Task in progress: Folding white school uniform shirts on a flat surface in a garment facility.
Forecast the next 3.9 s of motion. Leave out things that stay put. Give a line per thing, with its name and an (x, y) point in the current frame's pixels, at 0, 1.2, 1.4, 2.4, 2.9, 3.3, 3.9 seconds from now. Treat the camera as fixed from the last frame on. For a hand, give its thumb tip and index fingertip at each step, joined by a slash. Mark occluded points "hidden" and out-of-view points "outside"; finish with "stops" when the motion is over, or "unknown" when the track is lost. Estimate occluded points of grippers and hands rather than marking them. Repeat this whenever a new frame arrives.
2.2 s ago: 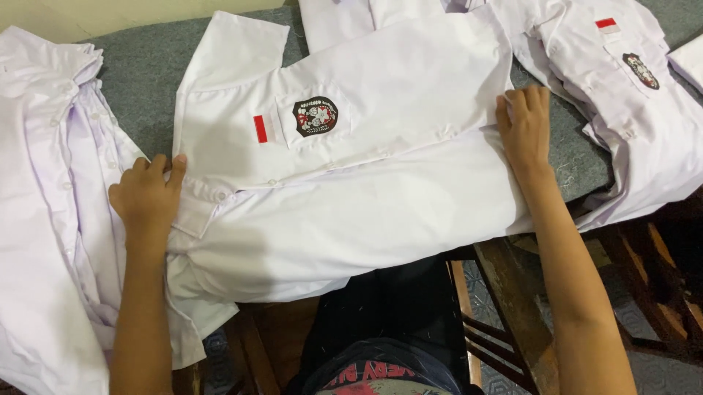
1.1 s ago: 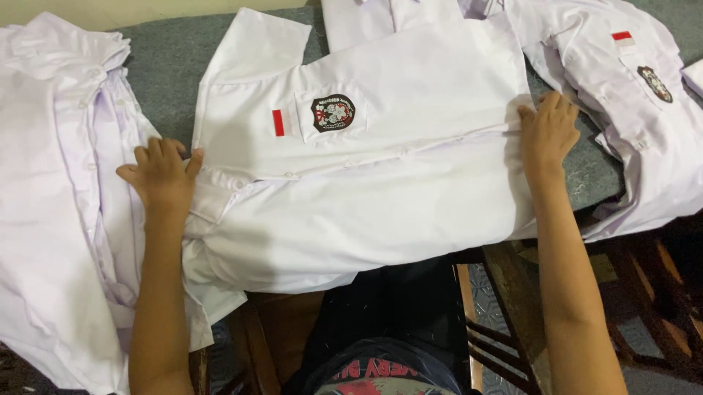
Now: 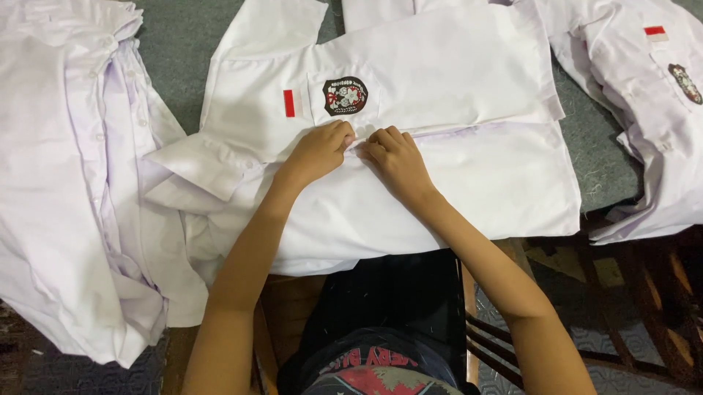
left hand: (349, 137)/(344, 145) (347, 131)/(343, 149) (346, 127)/(343, 146) (347, 127)/(344, 147) (347, 135)/(345, 148) (349, 153)/(351, 142) (353, 148)/(351, 141)

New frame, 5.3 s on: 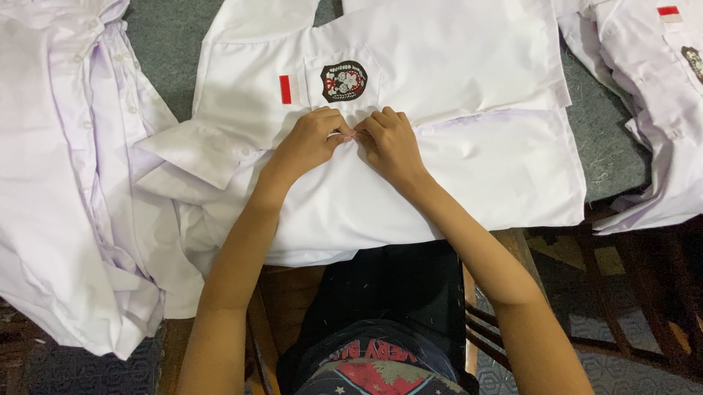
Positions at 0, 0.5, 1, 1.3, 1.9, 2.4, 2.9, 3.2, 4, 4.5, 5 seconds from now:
left hand: (348, 135)/(346, 139) (348, 136)/(346, 132) (344, 139)/(343, 138) (343, 142)/(340, 136) (344, 143)/(341, 138) (342, 141)/(340, 137) (342, 140)/(341, 136) (341, 137)/(342, 134) (343, 137)/(342, 128) (348, 138)/(342, 132) (342, 129)/(330, 140)
right hand: (357, 134)/(360, 133) (357, 134)/(359, 137) (356, 136)/(357, 138) (354, 136)/(354, 140) (358, 132)/(356, 134) (356, 134)/(356, 136) (357, 133)/(355, 132) (354, 137)/(357, 135) (356, 135)/(357, 137) (357, 133)/(356, 131) (476, 127)/(469, 118)

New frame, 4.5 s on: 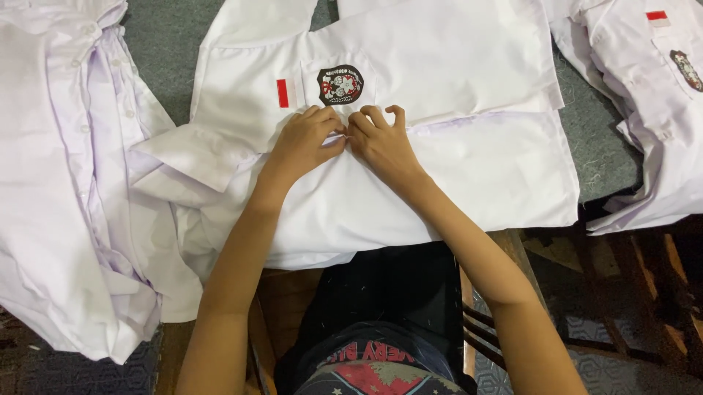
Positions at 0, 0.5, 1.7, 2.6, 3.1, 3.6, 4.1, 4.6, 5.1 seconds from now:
left hand: (345, 142)/(339, 135) (340, 133)/(328, 143) (327, 154)/(327, 144) (319, 140)/(323, 136) (407, 131)/(404, 121) (404, 125)/(400, 122) stops
right hand: (354, 137)/(354, 135) (471, 130)/(464, 122) (549, 115)/(560, 98) (555, 102)/(557, 101) (416, 136)/(415, 133) (407, 131)/(411, 127) (407, 132)/(410, 129) (408, 128)/(412, 128) (409, 135)/(412, 129)

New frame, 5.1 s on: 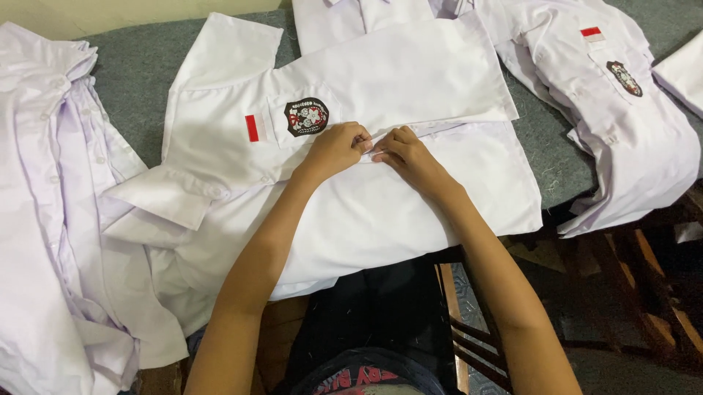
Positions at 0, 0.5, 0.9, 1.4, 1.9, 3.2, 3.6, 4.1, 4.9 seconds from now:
left hand: (367, 146)/(367, 146) (368, 144)/(367, 145) (368, 143)/(368, 143) (371, 151)/(371, 144) (369, 150)/(366, 151) (365, 155)/(363, 154) (368, 155)/(363, 152) (365, 157)/(367, 151) (229, 161)/(211, 127)
right hand: (373, 159)/(376, 153) (375, 151)/(378, 152) (376, 149)/(377, 151) (378, 146)/(382, 149) (373, 153)/(376, 147) (372, 157)/(374, 154) (375, 155)/(376, 156) (379, 157)/(378, 152) (499, 107)/(503, 108)

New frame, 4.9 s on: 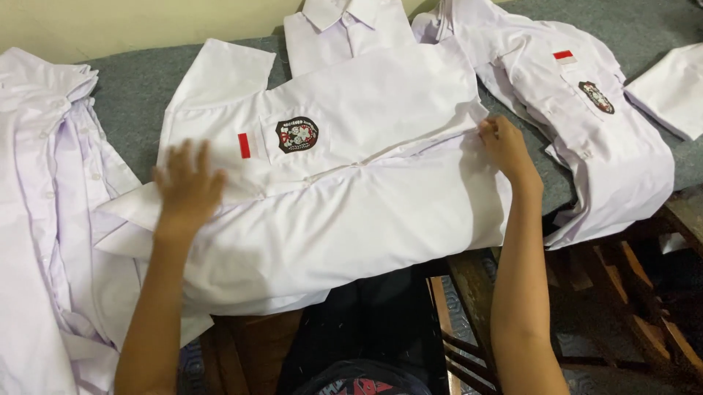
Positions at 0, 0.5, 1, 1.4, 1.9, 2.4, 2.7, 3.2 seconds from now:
left hand: (221, 176)/(204, 144) (203, 176)/(181, 156) (201, 177)/(183, 156) (207, 183)/(190, 149) (418, 151)/(416, 145) (415, 145)/(413, 150) stops
right hand: (480, 124)/(485, 125) (476, 143)/(488, 134) (475, 128)/(488, 127) (468, 130)/(480, 116) (427, 154)/(429, 151) stops

